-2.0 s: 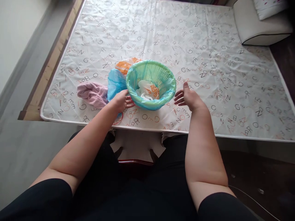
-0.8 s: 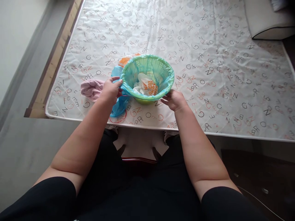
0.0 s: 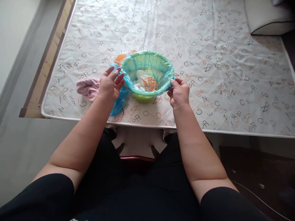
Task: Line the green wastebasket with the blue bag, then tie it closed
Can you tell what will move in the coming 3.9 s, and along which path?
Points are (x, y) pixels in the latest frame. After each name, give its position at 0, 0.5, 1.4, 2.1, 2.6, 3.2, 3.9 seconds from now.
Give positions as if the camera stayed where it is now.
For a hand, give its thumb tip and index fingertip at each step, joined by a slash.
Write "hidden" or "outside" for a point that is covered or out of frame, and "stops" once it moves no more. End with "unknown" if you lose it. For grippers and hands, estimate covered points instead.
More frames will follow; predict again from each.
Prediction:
green plastic wastebasket: (147, 78) (148, 79) (151, 78) (150, 80) (150, 82) (150, 86) (150, 83)
left hand: (117, 66)/(112, 63) (122, 69)/(116, 61) (123, 67)/(120, 71) (128, 90)/(129, 89) (137, 92)/(135, 94) (133, 88)/(130, 91) (131, 77)/(131, 80)
right hand: (172, 78)/(173, 77) (177, 75)/(177, 74) (173, 78)/(178, 79) (167, 82)/(164, 92) (167, 91)/(162, 97) (167, 91)/(165, 95) (172, 81)/(178, 88)

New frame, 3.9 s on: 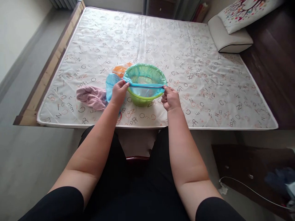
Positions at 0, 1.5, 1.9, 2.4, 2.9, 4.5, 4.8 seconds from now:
blue bag with red drawstring: (145, 80) (146, 93) (147, 93) (144, 93) (145, 93) (147, 90) (147, 90)
green plastic wastebasket: (145, 86) (145, 93) stops
left hand: (130, 82)/(129, 84) (125, 86)/(124, 83) (128, 82)/(125, 76) (122, 78)/(117, 74) (126, 81)/(123, 80) (117, 79)/(112, 83) (110, 73)/(106, 77)
right hand: (163, 85)/(168, 90) (167, 83)/(170, 82) (169, 80)/(170, 78) (168, 76)/(167, 78) (166, 77)/(166, 81) (192, 77)/(189, 76) (189, 78)/(190, 76)

